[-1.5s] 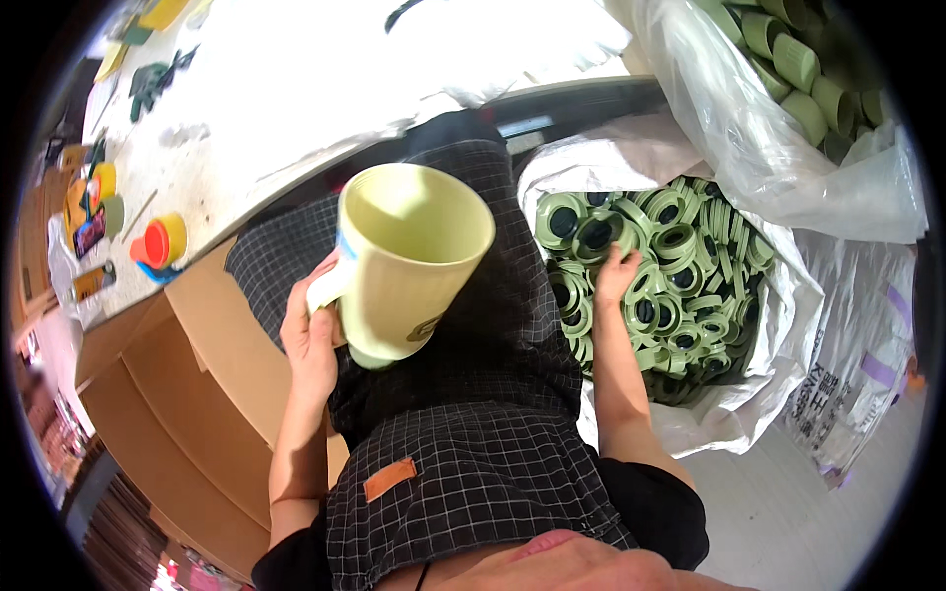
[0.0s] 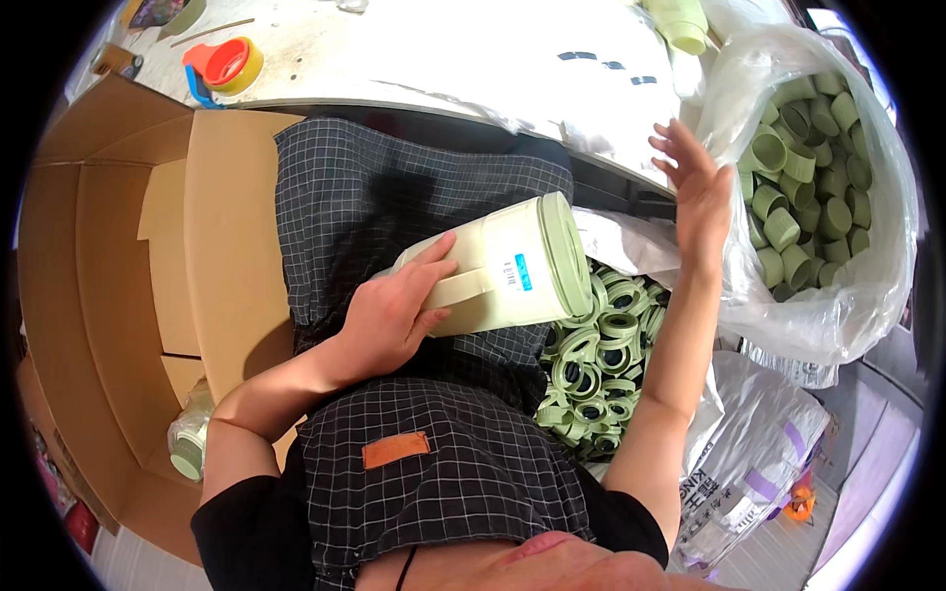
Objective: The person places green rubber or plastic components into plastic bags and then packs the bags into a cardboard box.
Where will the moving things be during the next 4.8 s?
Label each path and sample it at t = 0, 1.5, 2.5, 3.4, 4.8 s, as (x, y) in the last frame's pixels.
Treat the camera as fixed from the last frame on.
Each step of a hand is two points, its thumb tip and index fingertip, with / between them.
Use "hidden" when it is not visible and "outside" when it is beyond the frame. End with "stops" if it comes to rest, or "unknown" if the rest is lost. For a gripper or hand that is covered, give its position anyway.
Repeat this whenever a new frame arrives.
pale green thermos body: (488, 270) (484, 258) (484, 243) (428, 254) (213, 452)
green ring-shaped thermos base: (565, 256) (566, 234) (541, 211) (473, 206) hidden
clear plastic bag: hidden hidden (615, 142) (464, 213) (211, 444)
left hand: (438, 308)/(449, 266) (420, 240)/(436, 246) (556, 129)/(552, 140) (428, 330)/(374, 271) (155, 319)/(147, 291)
right hand: (733, 164)/(667, 125) (591, 192)/(571, 170) (545, 160)/(551, 150) (464, 302)/(448, 272) (528, 150)/(530, 135)

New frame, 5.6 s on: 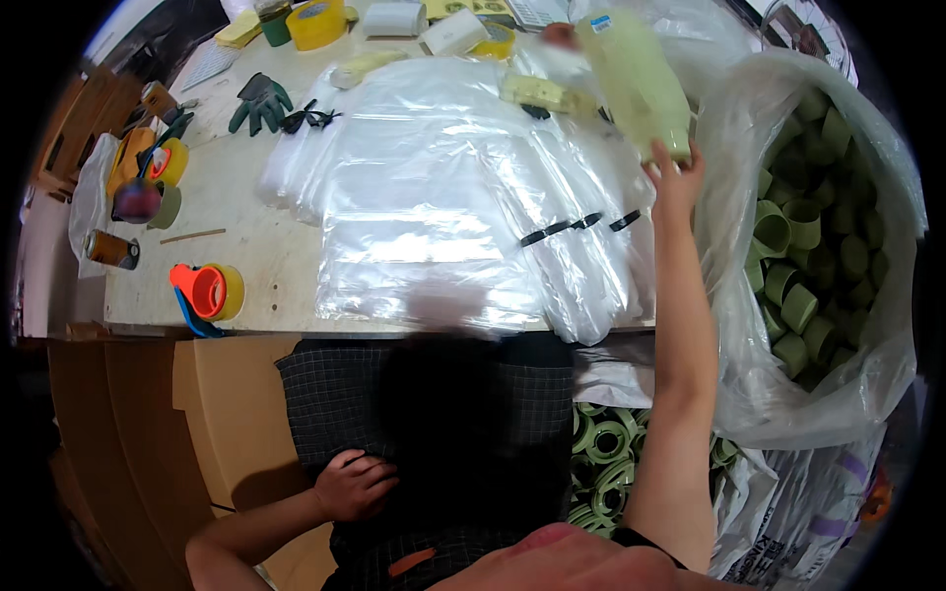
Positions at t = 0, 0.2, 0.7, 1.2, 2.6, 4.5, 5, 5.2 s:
pale green thermos body: (636, 81) (582, 189) (503, 431) (530, 430) (466, 411) (471, 496) (467, 504) (467, 487)
green ring-shaped thermos base: hidden hidden hidden hidden hidden (537, 471) (533, 499) hidden
green ring-shaped thermos base: hidden hidden hidden hidden hidden (530, 446) (545, 472) (550, 439)
green cup-shaped thermos cap: hidden hidden hidden hidden (592, 408) (417, 539) (393, 528) (386, 524)
left hand: (385, 496)/(395, 481) (423, 421)/(424, 393) (456, 397)/(465, 369) (523, 430)/(530, 389) (353, 417)/(367, 387) (433, 499)/(445, 464) (437, 520)/(434, 474) (478, 557)/(479, 510)
right hand: (652, 142)/(684, 141) (629, 294)/(673, 251) (621, 435)/(607, 395) (621, 438)/(601, 395) (641, 388)/(599, 358) (538, 519)/(547, 471) (530, 546)/(529, 490) (539, 482)/(537, 438)

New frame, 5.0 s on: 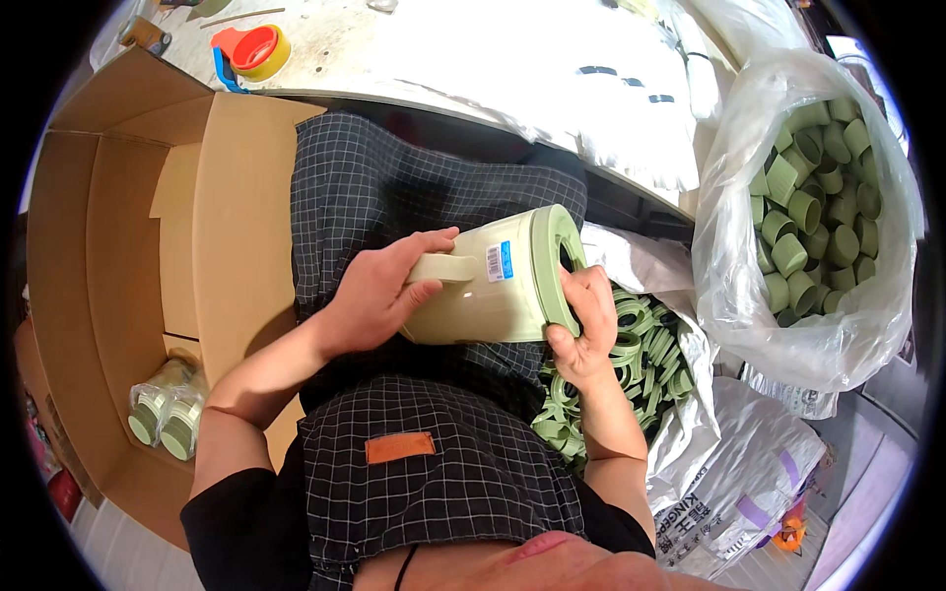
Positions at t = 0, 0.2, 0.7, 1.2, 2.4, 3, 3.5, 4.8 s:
pale green thermos body: (477, 281) (475, 273) (488, 257) (467, 264) (478, 260) (398, 188) (185, 323) hidden
green ring-shaped thermos base: (559, 273) (565, 248) (567, 251) (540, 264) (540, 241) (421, 101) hidden hidden
green cup-shaped thermos cap: (389, 301) (370, 301) (433, 226) (468, 229) hidden hidden (176, 375) hidden
clear plastic bag: hidden hidden hidden (536, 69) (628, 196) (399, 163) (191, 307) hidden
left hand: (444, 289)/(450, 239) (464, 369)/(482, 301) (507, 411)/(554, 377) (496, 52)/(488, 56) (494, 151)/(503, 134) (347, 263)/(315, 221) (156, 346)/(161, 347) (362, 241)/(380, 214)
right hand: (545, 335)/(554, 267) (564, 262)/(561, 230) (585, 227)/(579, 191) (556, 229)/(563, 191) (615, 236)/(608, 238) (400, 298)/(421, 223) (381, 332)/(362, 270) (704, 185)/(740, 175)

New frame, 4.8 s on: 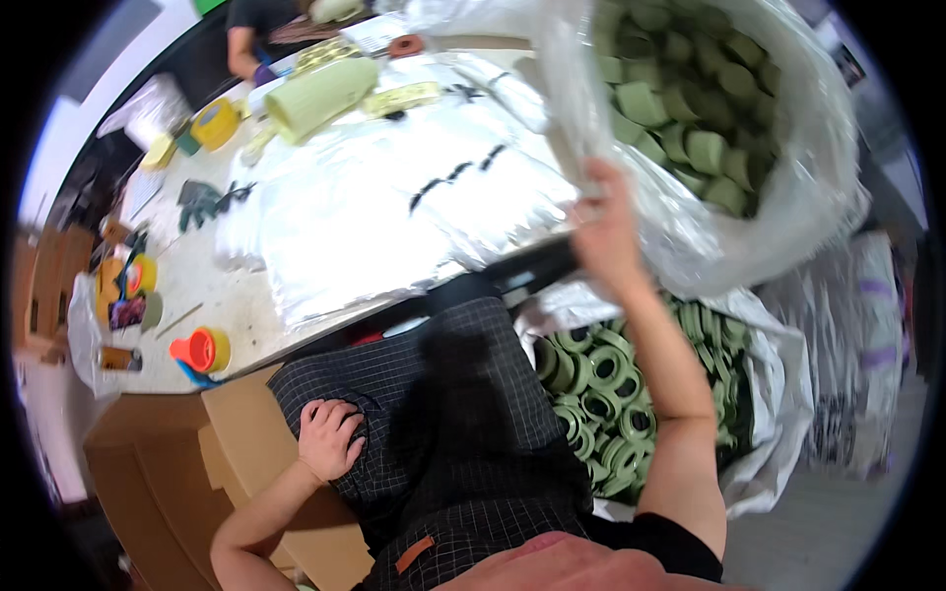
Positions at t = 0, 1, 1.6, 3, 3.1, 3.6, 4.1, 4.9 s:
pale green thermos body: (321, 98) (291, 183) (289, 264) (354, 392) (365, 378) (359, 400) (442, 450) (476, 393)
green cup-shaped thermos cap: hidden (611, 164) (495, 339) (467, 341) (510, 333) (455, 480) (380, 504) (394, 482)
left hand: (365, 444)/(363, 419) (293, 258)/(281, 255) (328, 296)/(311, 271) (305, 385)/(317, 365) (295, 379)/(310, 365) (282, 399)/(276, 409) (494, 436)/(485, 382) (422, 418)/(420, 382)
right hand: (569, 205)/(588, 162) (607, 186)/(642, 155) (483, 359)/(504, 315) (487, 376)/(478, 279) (531, 362)/(524, 277) (493, 344)/(447, 332) (608, 363)/(623, 353) (599, 377)/(599, 365)

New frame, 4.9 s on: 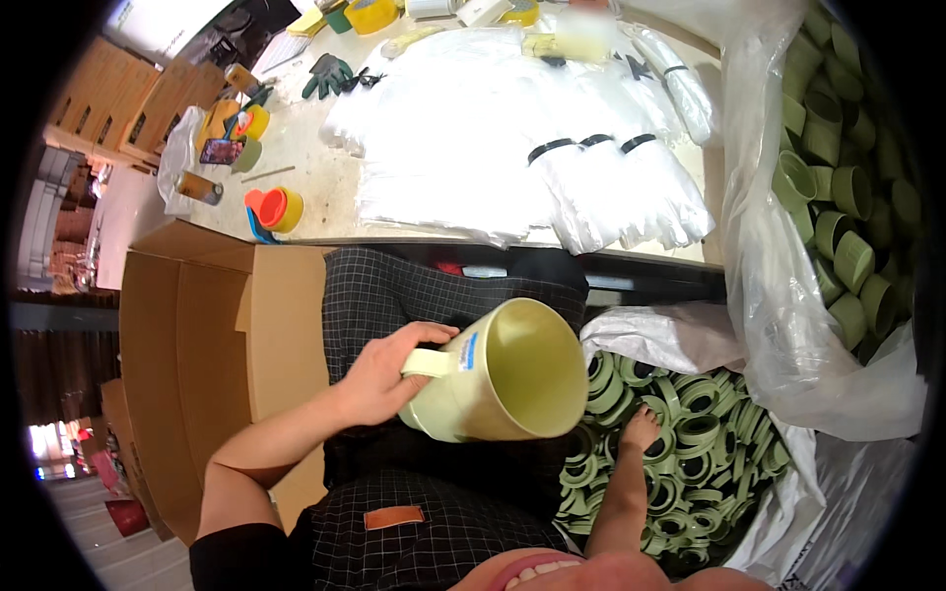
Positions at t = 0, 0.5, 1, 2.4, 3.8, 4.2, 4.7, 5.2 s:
pale green thermos body: (488, 377) (470, 378) (431, 391) (479, 402) (466, 375) (471, 380) (467, 389) (461, 389)
green ring-shaped thermos base: hidden (650, 434) (483, 345) (555, 382) (528, 349) (529, 357) (519, 359) (521, 359)
left hand: (429, 371)/(446, 337) (421, 373)/(437, 338) (416, 363)/(434, 345) (446, 391)/(461, 360) (431, 367)/(448, 339) (425, 377)/(442, 345) (429, 416)/(441, 369) (424, 409)/(436, 369)
right hand: (638, 418)/(645, 407) (634, 440)/(655, 430) (472, 414)/(484, 342) (569, 406)/(578, 359) unknown

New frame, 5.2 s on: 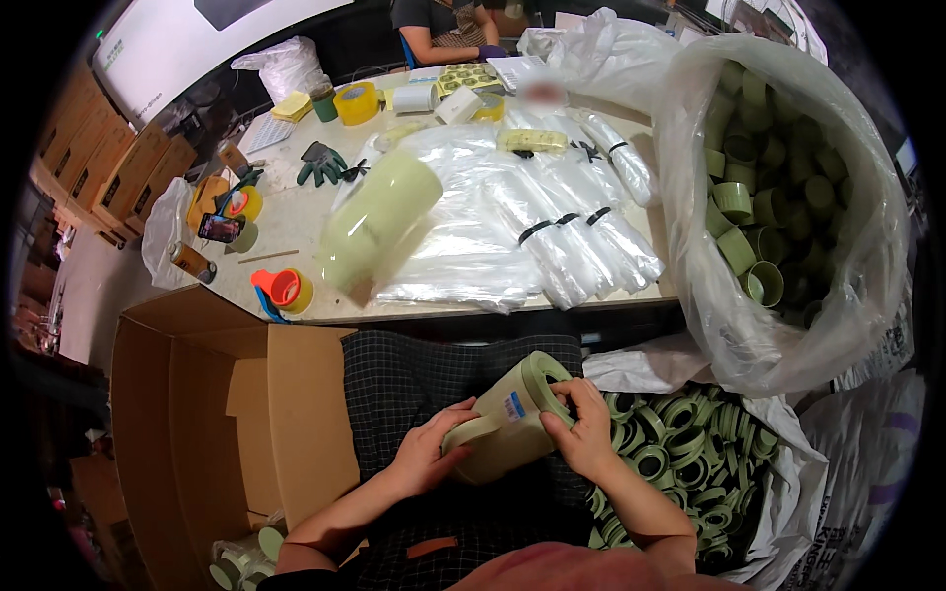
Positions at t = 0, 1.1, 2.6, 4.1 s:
pale green thermos body: (503, 424) (502, 417) (493, 408) (466, 415)
green ring-shaped thermos base: (550, 389) (546, 383) (541, 388) (494, 386)
clear plastic bag: hidden hidden (481, 265) (481, 368)
left hand: (468, 451)/(476, 413) (458, 441)/(466, 405) (482, 252)/(477, 253) (437, 453)/(412, 415)
right hand: (540, 416)/(553, 393) (503, 320)/(520, 281) (500, 380)/(490, 355) (500, 447)/(503, 421)

